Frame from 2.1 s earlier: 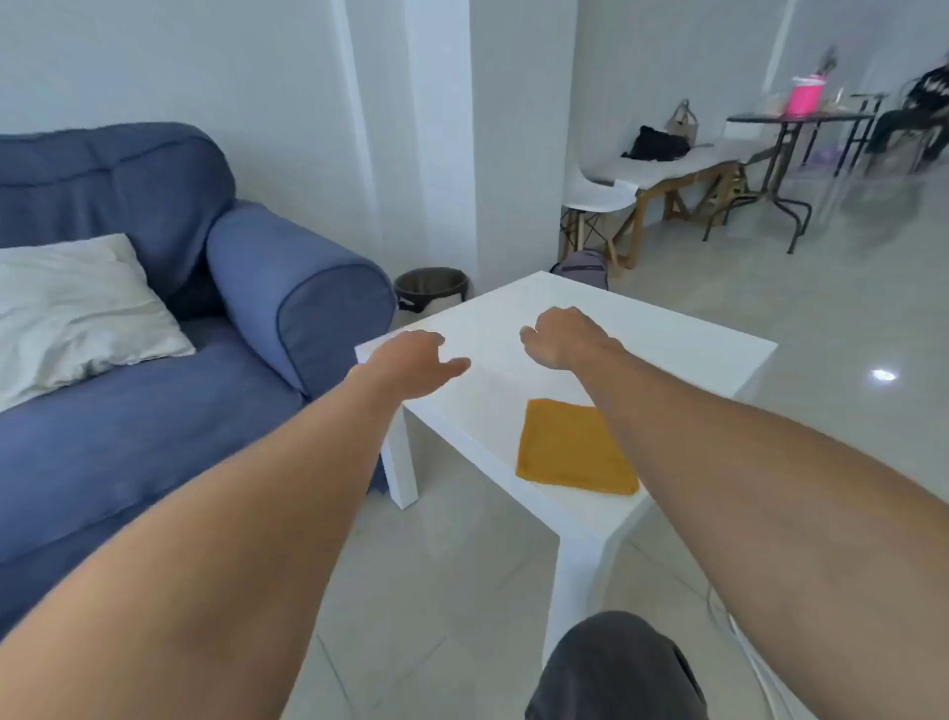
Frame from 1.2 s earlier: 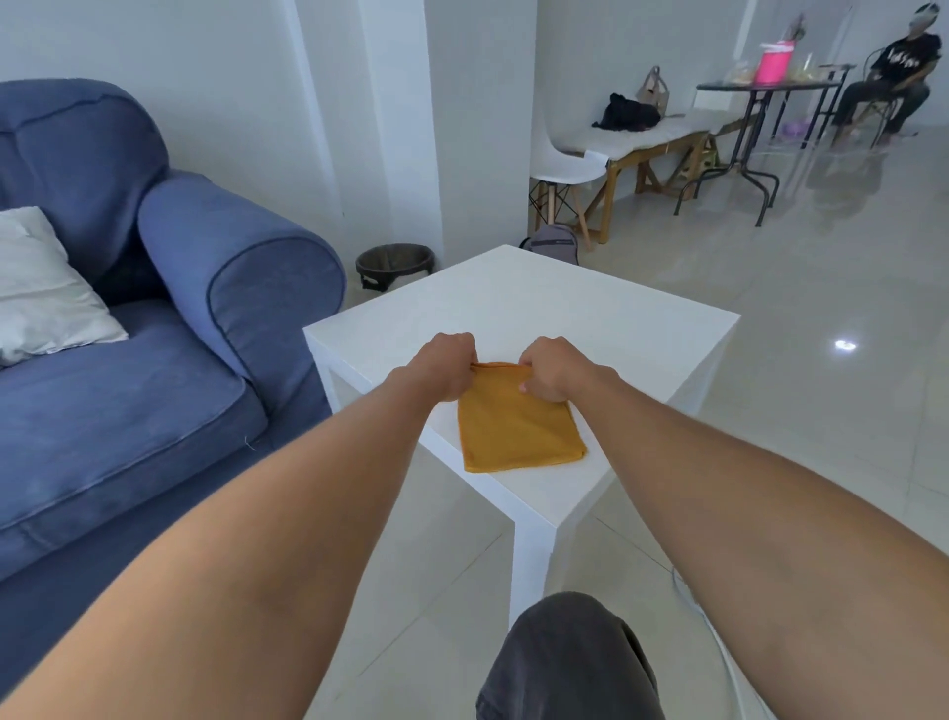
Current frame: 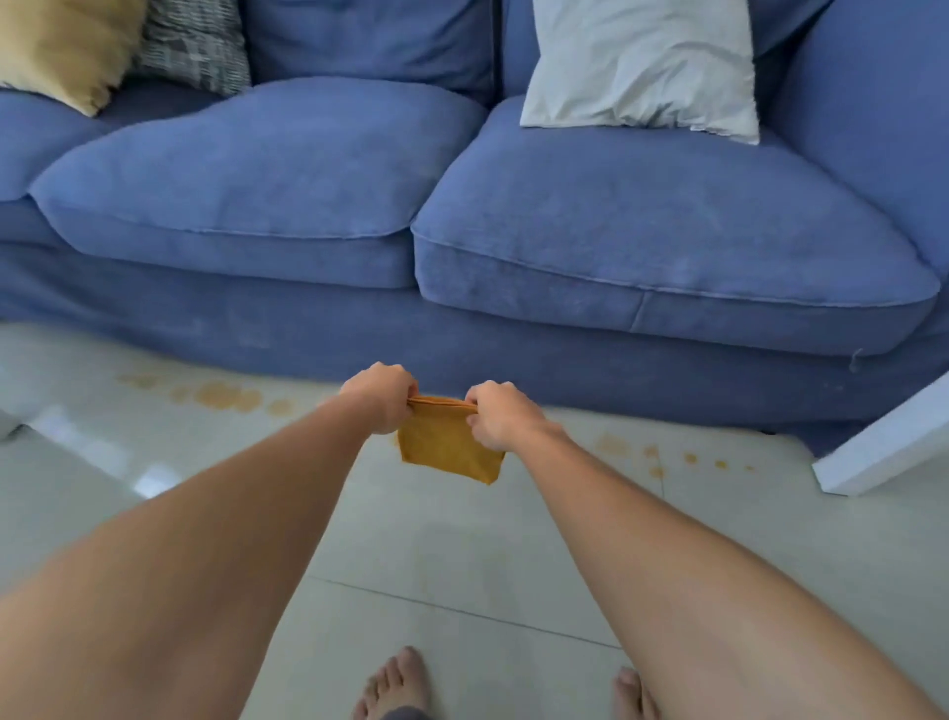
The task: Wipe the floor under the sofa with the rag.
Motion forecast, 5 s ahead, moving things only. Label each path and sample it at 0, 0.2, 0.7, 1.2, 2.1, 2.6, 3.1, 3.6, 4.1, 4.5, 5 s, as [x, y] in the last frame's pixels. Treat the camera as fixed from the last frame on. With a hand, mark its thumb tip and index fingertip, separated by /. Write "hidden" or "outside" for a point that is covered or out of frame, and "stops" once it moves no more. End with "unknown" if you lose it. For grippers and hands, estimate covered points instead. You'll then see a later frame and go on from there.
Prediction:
folded yellow rag: [449, 436] [414, 427] [415, 448] [413, 450] [385, 498] [444, 437] [397, 530] [418, 443] [513, 483] [470, 535] [491, 442]
left hand: [400, 399]/[412, 403] [362, 390]/[382, 390] [353, 458]/[357, 436] [445, 446]/[435, 416] [420, 496]/[406, 461] [474, 438]/[464, 410] [430, 534]/[421, 493] [448, 441]/[435, 412] [548, 495]/[540, 458] [507, 548]/[496, 502] [524, 445]/[508, 413]
right hand: [472, 416]/[469, 418] [437, 406]/[436, 411] [458, 499]/[463, 475] [490, 507]/[497, 478] [509, 504]/[520, 476] [517, 498]/[523, 474] [542, 525]/[552, 498] [542, 524]/[553, 496] [587, 518]/[596, 495] [610, 532]/[615, 510] [610, 534]/[614, 508]

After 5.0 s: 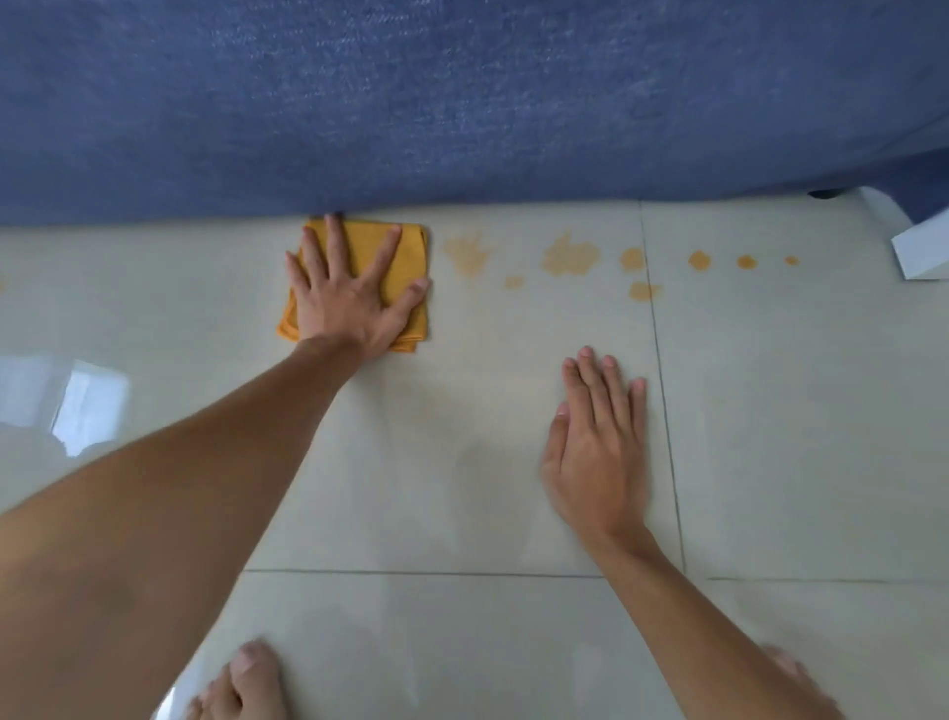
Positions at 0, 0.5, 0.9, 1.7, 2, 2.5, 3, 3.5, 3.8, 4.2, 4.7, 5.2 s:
folded yellow rag: [360, 285] [467, 435] [376, 338] [431, 435] [466, 287] [611, 426] [566, 297] [659, 452] [561, 330] [763, 279] [655, 378] [813, 364]
left hand: [422, 279]/[391, 227] [533, 462]/[516, 383] [442, 338]/[409, 280] [493, 453]/[473, 376] [529, 294]/[502, 235] [676, 469]/[675, 387] [636, 307]/[604, 246] [724, 503]/[727, 423] [626, 346]/[600, 282] [846, 304]/[817, 244] [716, 411]/[703, 340] [897, 407]/[880, 337]
right hand: [573, 405]/[580, 361] [625, 414]/[637, 366] [619, 418]/[637, 366] [688, 435]/[706, 384] [687, 434]/[707, 383] [763, 444]/[781, 396] [763, 448]/[795, 399] [834, 432]/[855, 392] [828, 434]/[854, 391] [884, 431]/[900, 391] [913, 441]/[936, 407] [943, 429]/[938, 404]

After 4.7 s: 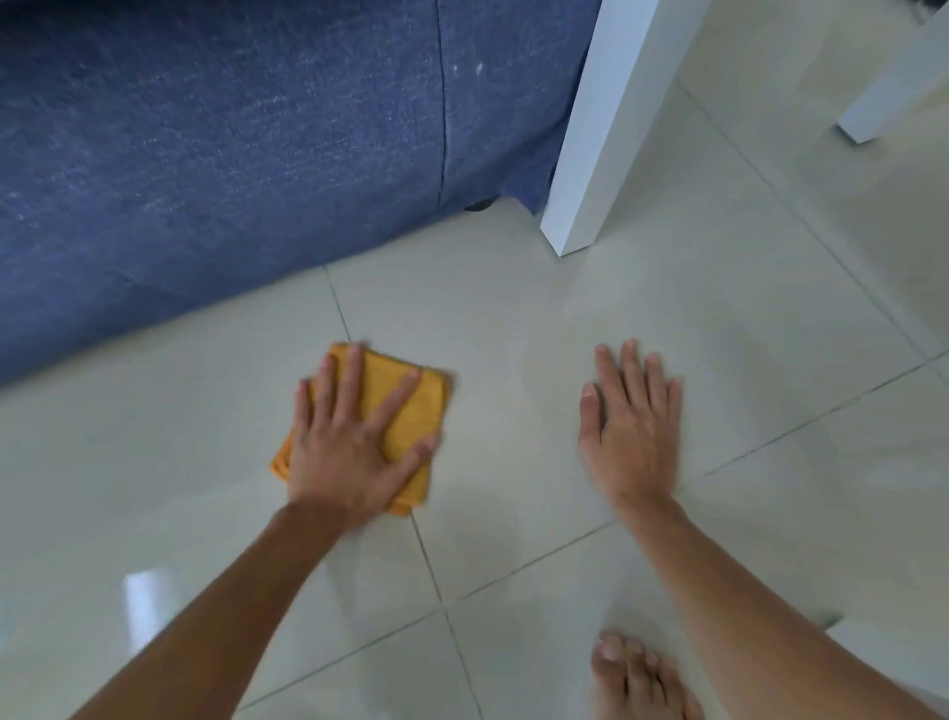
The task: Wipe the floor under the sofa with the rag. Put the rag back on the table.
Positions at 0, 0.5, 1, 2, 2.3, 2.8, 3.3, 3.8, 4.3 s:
folded yellow rag: [368, 428] [507, 355] [265, 581] outside outside outside hidden hidden hidden
left hand: [427, 436]/[408, 372] [569, 370]/[548, 313] [342, 574]/[310, 496] outside outside outside unknown
right hand: [597, 390]/[610, 353] [603, 375]/[612, 349] [327, 484]/[354, 430] [15, 592]/[70, 516] outside outside unknown

